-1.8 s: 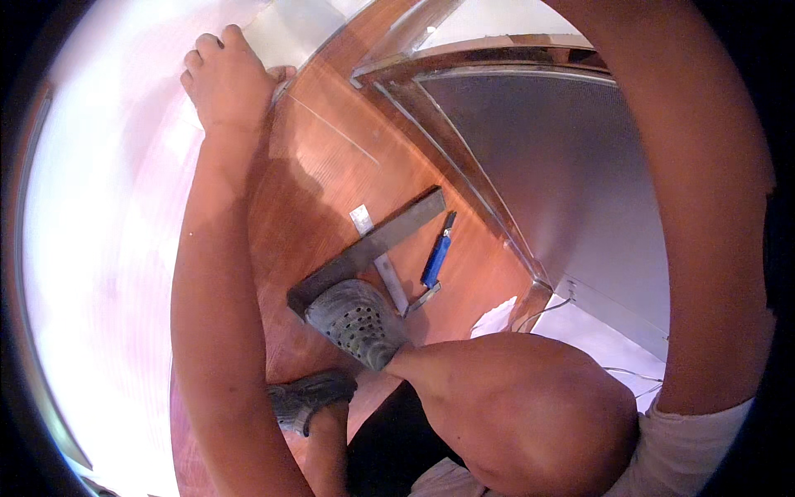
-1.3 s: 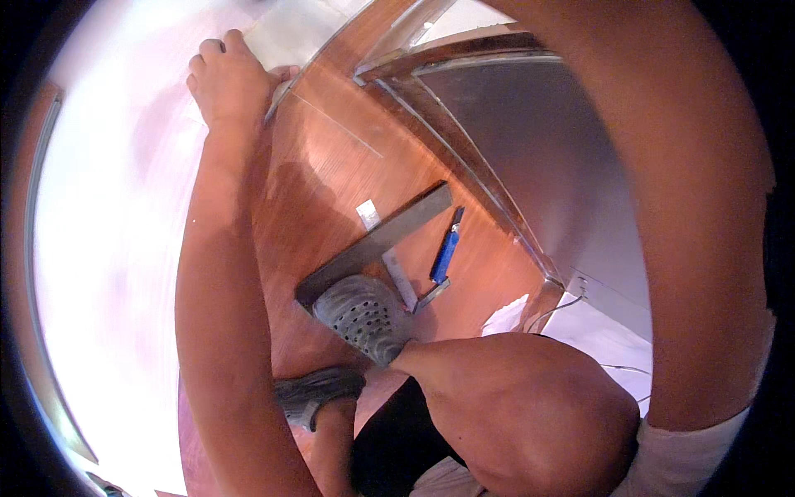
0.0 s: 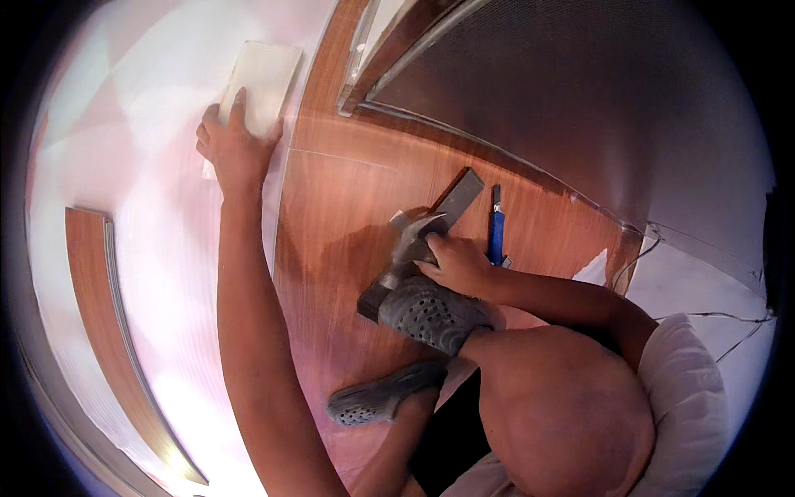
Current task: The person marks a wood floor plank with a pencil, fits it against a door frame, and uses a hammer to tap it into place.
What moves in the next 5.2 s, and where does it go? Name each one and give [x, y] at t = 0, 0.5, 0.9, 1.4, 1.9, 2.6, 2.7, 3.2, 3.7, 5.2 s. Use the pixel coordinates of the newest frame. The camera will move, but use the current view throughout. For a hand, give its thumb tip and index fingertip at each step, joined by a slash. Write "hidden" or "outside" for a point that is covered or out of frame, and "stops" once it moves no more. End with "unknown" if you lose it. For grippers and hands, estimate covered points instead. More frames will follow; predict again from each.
white tapping block: [257, 97] [275, 53] [284, 15] [284, 38] [292, 27] [313, 4] [301, 12] [299, 8] [303, 5] [249, 52]
claw hammer: [415, 242] [353, 219] [96, 109] outside outside outside outside outside outside [158, 138]
left hand: [272, 122]/[242, 93] [305, 69]/[272, 42] [267, 98]/[245, 82] [283, 74]/[260, 58] [292, 63]/[266, 44] [325, 46]/[297, 22] [320, 43]/[295, 18] [316, 32]/[302, 19] [311, 28]/[305, 17] [257, 104]/[247, 73]
right hand: [419, 266]/[433, 249] [361, 248]/[382, 213] [117, 132]/[143, 108] outside outside outside outside outside outside [189, 169]/[205, 129]

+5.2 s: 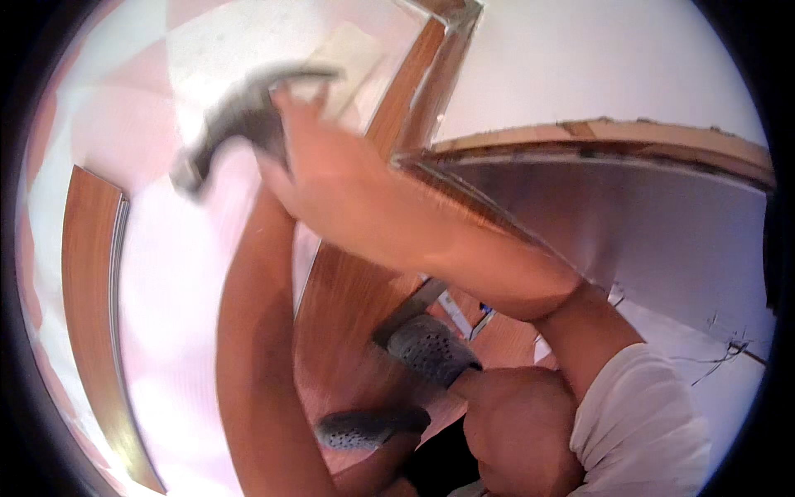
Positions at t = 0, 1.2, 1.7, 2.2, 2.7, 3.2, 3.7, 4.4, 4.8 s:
white tapping block: [343, 68] [264, 94] stops
claw hammer: [252, 117] [466, 297] [473, 298] [471, 302] [472, 311] [474, 302] [490, 265] [479, 221] [479, 213]
dark metal pull bar: [411, 308] [411, 308] [411, 308] [463, 253] [416, 252] [413, 251] [412, 248] [433, 216] [437, 207]
left hand: [329, 121]/[329, 86] [365, 218]/[373, 182] [373, 210]/[366, 179] [452, 268]/[464, 233] [424, 234]/[419, 189] [422, 229]/[418, 188] [424, 225]/[416, 185] [431, 218]/[414, 186] [433, 214]/[417, 187]
right hand: [281, 164]/[303, 130] [464, 307]/[475, 298] [471, 307]/[480, 306] [469, 313]/[480, 313] [470, 322]/[478, 320] [472, 313]/[480, 309] [486, 285]/[488, 269] [475, 233]/[472, 217] [479, 226]/[478, 205]

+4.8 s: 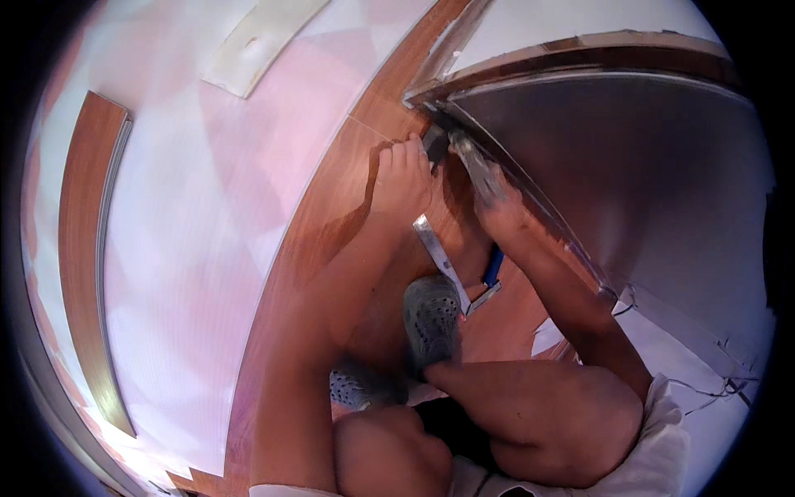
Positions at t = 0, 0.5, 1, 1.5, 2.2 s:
claw hammer: [478, 169] [478, 156] [472, 152] [475, 147] [476, 232]
left hand: [428, 165]/[412, 134] [433, 163]/[411, 130] [433, 167]/[412, 134] [429, 161]/[411, 127] [422, 144]/[394, 110]
right hand: [478, 183]/[478, 160] [471, 173]/[468, 154] [463, 165]/[469, 160] [466, 161]/[472, 154] [476, 252]/[481, 243]

